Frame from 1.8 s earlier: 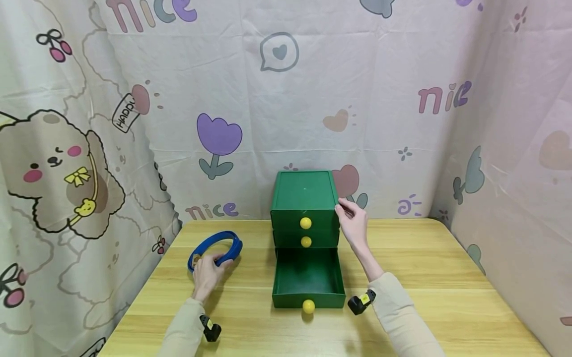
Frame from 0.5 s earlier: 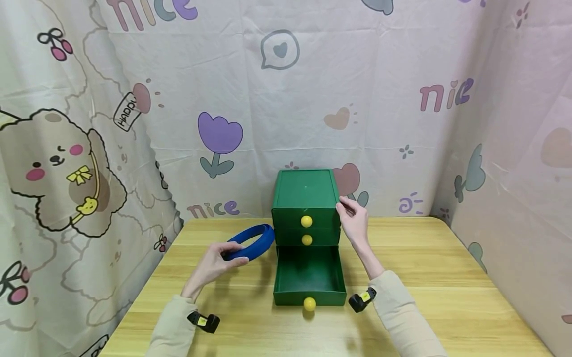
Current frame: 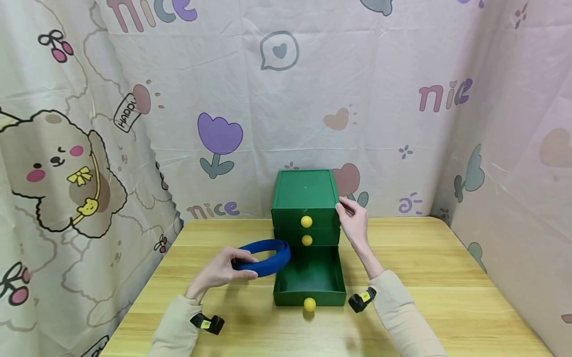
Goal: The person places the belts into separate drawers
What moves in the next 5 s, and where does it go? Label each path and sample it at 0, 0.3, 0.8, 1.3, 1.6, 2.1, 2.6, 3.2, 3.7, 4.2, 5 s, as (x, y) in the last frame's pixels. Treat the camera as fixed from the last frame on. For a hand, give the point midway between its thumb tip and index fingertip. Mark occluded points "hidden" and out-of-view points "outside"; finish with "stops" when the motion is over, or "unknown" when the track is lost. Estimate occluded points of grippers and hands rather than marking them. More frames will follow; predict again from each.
coiled blue belt: (262, 258) (275, 262) (297, 266) (310, 268) (312, 268) (312, 267) (311, 266) stops
left hand: (251, 275) (264, 282) (286, 286) (300, 288) (303, 287) (303, 285) (303, 284) (300, 285) stops

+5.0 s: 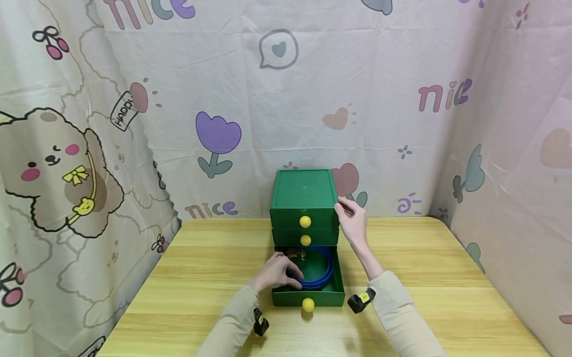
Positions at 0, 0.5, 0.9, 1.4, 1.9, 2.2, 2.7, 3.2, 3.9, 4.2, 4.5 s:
green drawer with yellow knob: (307, 281) (307, 281) (307, 281) (307, 281) (307, 281) (307, 280) (307, 278) (307, 274) (308, 271) stops
left hand: (297, 288) (301, 282) (300, 287) (302, 303) (308, 312) (307, 311) (302, 309) (304, 304) (305, 300) stops

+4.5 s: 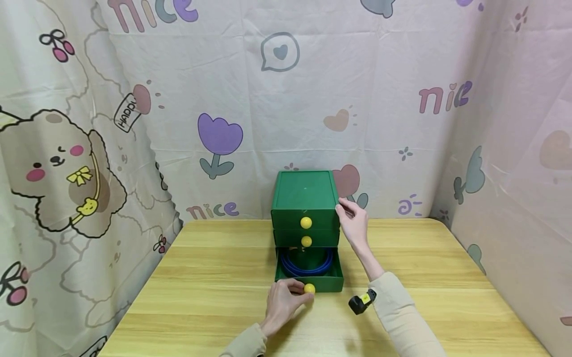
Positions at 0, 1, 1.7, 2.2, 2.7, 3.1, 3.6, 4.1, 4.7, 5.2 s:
green drawer with yellow knob: (309, 270) (308, 266) (308, 263) (308, 262) (307, 260) (307, 260) (307, 258) stops
left hand: (305, 296) (304, 288) (304, 282) (304, 278) (304, 275) (303, 272) (302, 270) (302, 268) stops

